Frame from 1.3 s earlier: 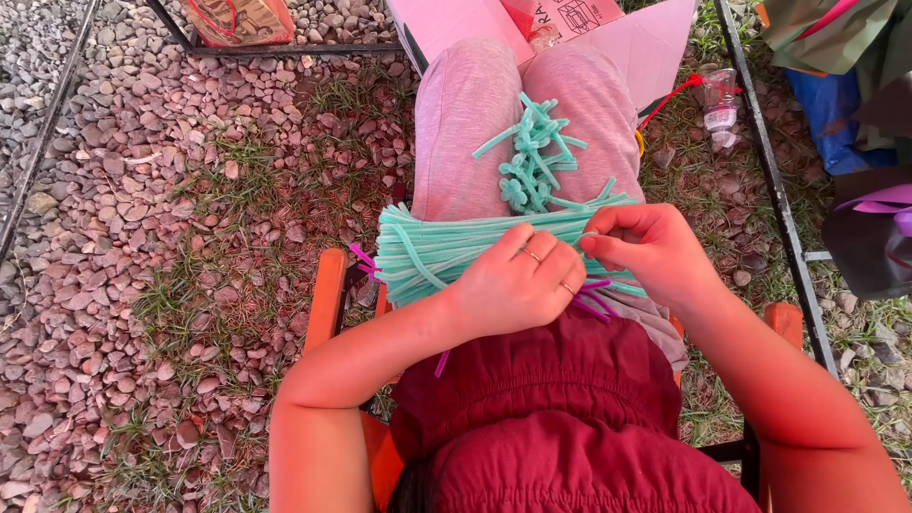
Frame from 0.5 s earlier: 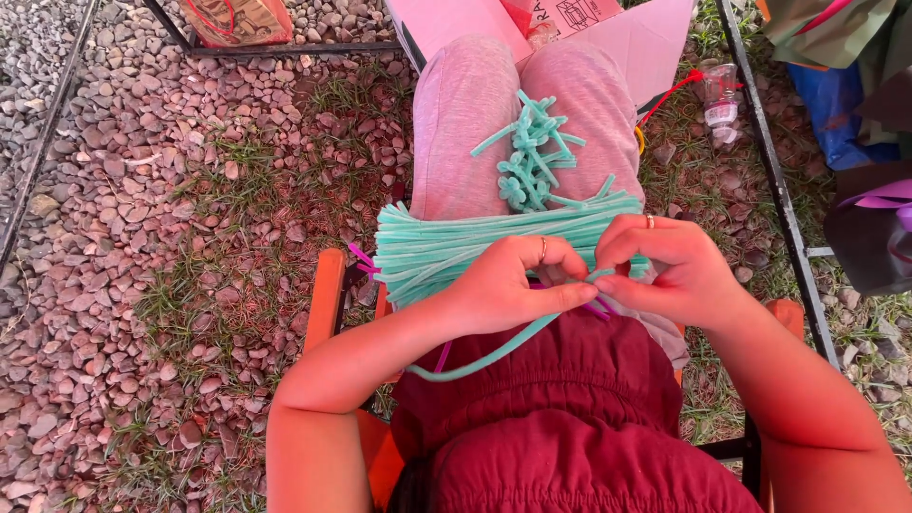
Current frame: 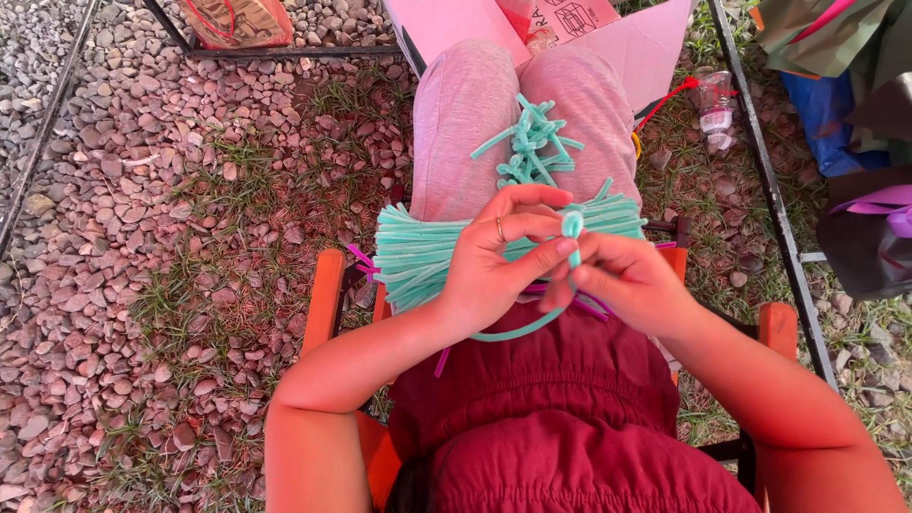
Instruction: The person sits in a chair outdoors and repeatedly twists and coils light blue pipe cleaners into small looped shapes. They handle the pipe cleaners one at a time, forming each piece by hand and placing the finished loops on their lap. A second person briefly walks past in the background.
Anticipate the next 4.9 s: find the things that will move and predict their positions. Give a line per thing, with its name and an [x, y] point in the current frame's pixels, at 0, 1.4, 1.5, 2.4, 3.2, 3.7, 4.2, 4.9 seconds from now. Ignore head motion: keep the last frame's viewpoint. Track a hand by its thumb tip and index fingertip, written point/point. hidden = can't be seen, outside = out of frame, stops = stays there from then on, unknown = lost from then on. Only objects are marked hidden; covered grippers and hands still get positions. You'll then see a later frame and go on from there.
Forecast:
light blue pipe cleaner: [567, 282] [538, 172] [530, 170] [505, 168] [531, 221] [535, 229] [543, 223] [539, 231]
left hand: [572, 245]/[573, 229] [520, 185]/[518, 196] [513, 183]/[512, 194] [507, 185]/[507, 174] [538, 233]/[534, 233] [536, 247]/[529, 245] [541, 245]/[542, 223] [541, 248]/[541, 246]
right hand: [555, 277]/[543, 281] [553, 151]/[553, 157] [543, 154]/[540, 155] [529, 185]/[513, 183] [565, 216]/[561, 231] [569, 225]/[567, 236] [562, 226]/[573, 211] [568, 233]/[557, 243]

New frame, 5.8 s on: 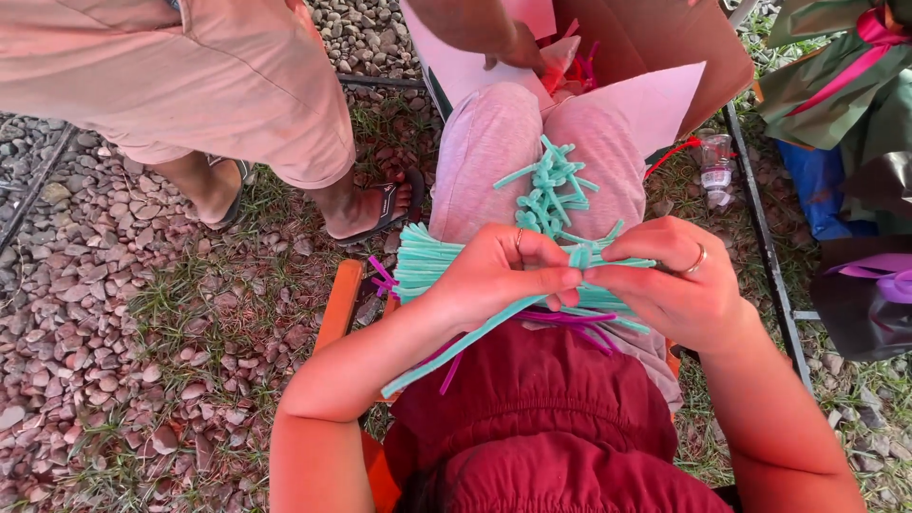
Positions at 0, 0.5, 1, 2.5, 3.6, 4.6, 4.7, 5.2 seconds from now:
light blue pipe cleaner: [577, 262] [582, 264] [557, 232] [545, 193] [560, 250] [563, 290] [564, 279] [568, 270]
left hand: [574, 282]/[575, 280] [567, 264]/[568, 263] [561, 241]/[557, 232] [540, 205]/[541, 204] [569, 268]/[571, 252] [565, 299]/[568, 292] [571, 287]/[571, 281] [578, 279]/[565, 273]
right hand: [599, 271]/[594, 276] [598, 270]/[605, 258] [593, 227]/[573, 203] [583, 199]/[562, 182] [577, 243]/[587, 248] [584, 282]/[583, 282] [588, 272]/[586, 267] [630, 258]/[607, 225]

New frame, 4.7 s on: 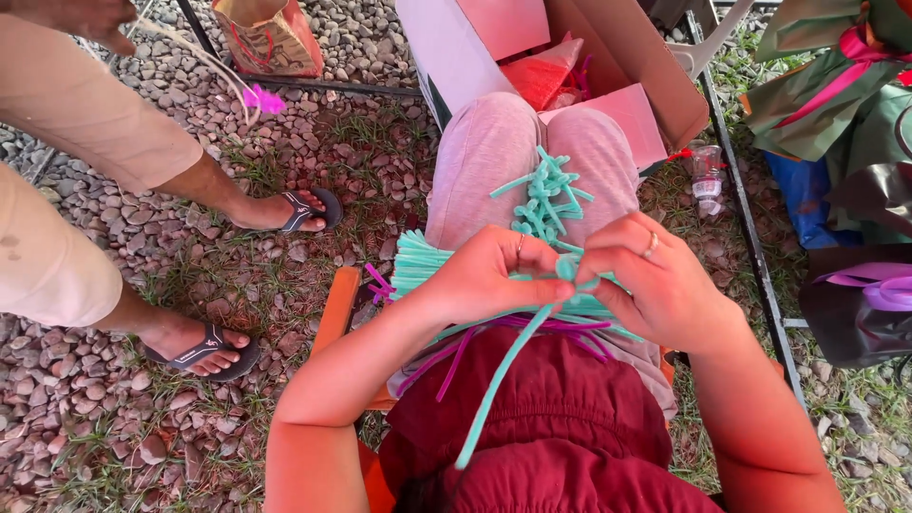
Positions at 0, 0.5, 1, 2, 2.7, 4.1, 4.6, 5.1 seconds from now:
light blue pipe cleaner: [560, 285] [564, 277] [571, 279] [563, 237] [580, 248] [556, 224] [549, 220] [549, 223]
left hand: [566, 293]/[566, 288] [573, 286]/[561, 279] [576, 285]/[577, 272] [549, 225]/[544, 221] [561, 237]/[554, 230] [565, 229]/[559, 232] [563, 222]/[559, 220] [563, 228]/[558, 228]
right hand: [583, 278]/[581, 274] [625, 264]/[602, 232] [599, 279]/[597, 243] [572, 265]/[581, 240] [590, 249]/[604, 232] [577, 231]/[574, 239] [584, 231]/[575, 240] [578, 235]/[580, 245]

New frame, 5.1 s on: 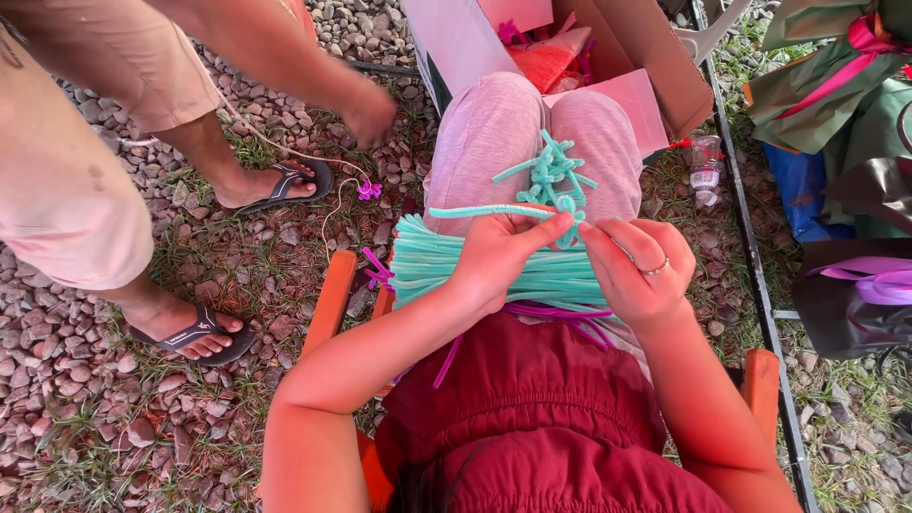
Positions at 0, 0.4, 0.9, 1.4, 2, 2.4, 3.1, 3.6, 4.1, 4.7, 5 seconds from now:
light blue pipe cleaner: [559, 211] [562, 223] [566, 219] [559, 217] [564, 216] [570, 237] [548, 236] [574, 212] stops
left hand: [573, 217]/[567, 216] [571, 229]/[567, 226] [579, 232]/[566, 226] [573, 226]/[561, 238] [570, 230]/[561, 231] [576, 261]/[572, 252] [556, 271]/[533, 268] [561, 231]/[550, 233] [567, 233]/[557, 232] [568, 241]/[576, 194] [573, 235]/[560, 190]
right hand: [589, 224]/[590, 235] [577, 228]/[583, 233] [582, 236]/[588, 233] [589, 227]/[583, 230] [580, 243]/[578, 238] [579, 241]/[589, 243] [624, 233]/[548, 242] [599, 208]/[595, 204] [593, 209]/[593, 216] [595, 199]/[598, 227] [601, 192]/[602, 211]

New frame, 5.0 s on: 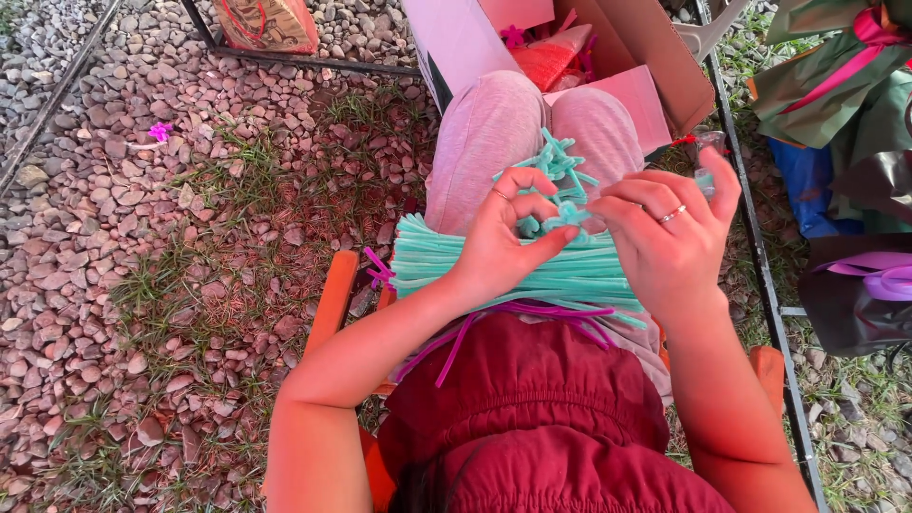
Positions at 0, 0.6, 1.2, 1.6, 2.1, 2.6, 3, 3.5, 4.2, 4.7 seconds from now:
light blue pipe cleaner: [569, 217] [568, 236] [574, 229] [573, 217] [564, 207] [572, 204] [569, 208] [569, 231] [574, 270] [568, 302]
left hand: [572, 233]/[559, 189] [571, 254]/[566, 237] [574, 244]/[568, 227] [575, 234]/[567, 204] [560, 220]/[550, 210] [568, 227]/[564, 207] [563, 218]/[559, 200] [566, 243]/[572, 197] [572, 282]/[564, 234] [569, 309]/[570, 255]
right hand: [600, 190]/[600, 210] [603, 187]/[602, 220] [618, 187]/[600, 204] [596, 202]/[603, 203] [576, 216]/[578, 215] [574, 225]/[577, 214] [596, 238]/[577, 212] [580, 231]/[585, 217] [589, 272]/[593, 262] [591, 291]/[582, 295]

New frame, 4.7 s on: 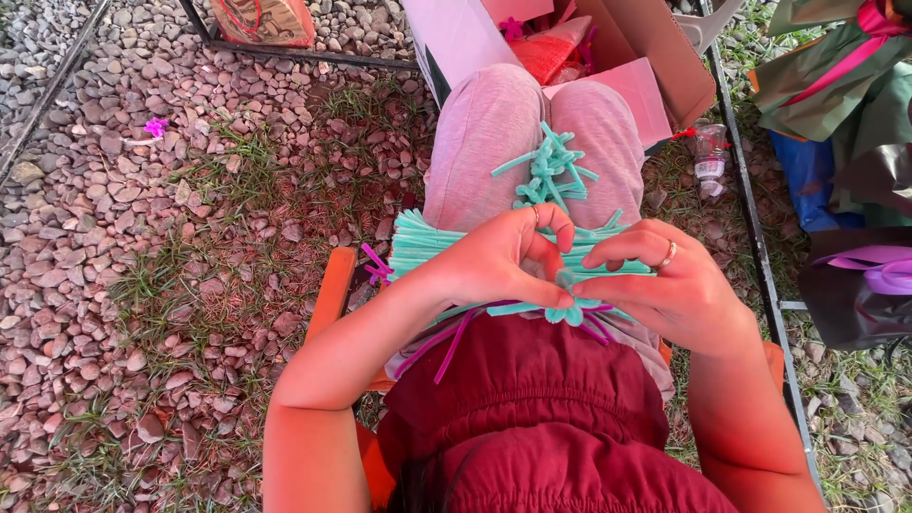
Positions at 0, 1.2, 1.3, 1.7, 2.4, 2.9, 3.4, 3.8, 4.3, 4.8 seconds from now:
light blue pipe cleaner: [567, 299] [575, 258] [578, 252] [566, 277] [582, 272] [584, 244] [594, 242] [584, 243] [584, 267] [591, 290]
left hand: [569, 306]/[570, 252] [559, 277]/[554, 285] [559, 285]/[549, 293] [570, 285]/[536, 236] [580, 269]/[555, 269] [580, 261]/[554, 219] [604, 260]/[599, 222] [584, 242]/[581, 220] [579, 269]/[584, 251] [583, 290]/[596, 272]
right hand: [591, 288]/[581, 292] [588, 255]/[595, 255] [584, 251]/[592, 259] [607, 276]/[591, 281] [598, 269]/[598, 276] [598, 256]/[600, 214] [602, 255]/[611, 250] [589, 260]/[596, 247] [590, 255]/[597, 258] [606, 281]/[604, 286]

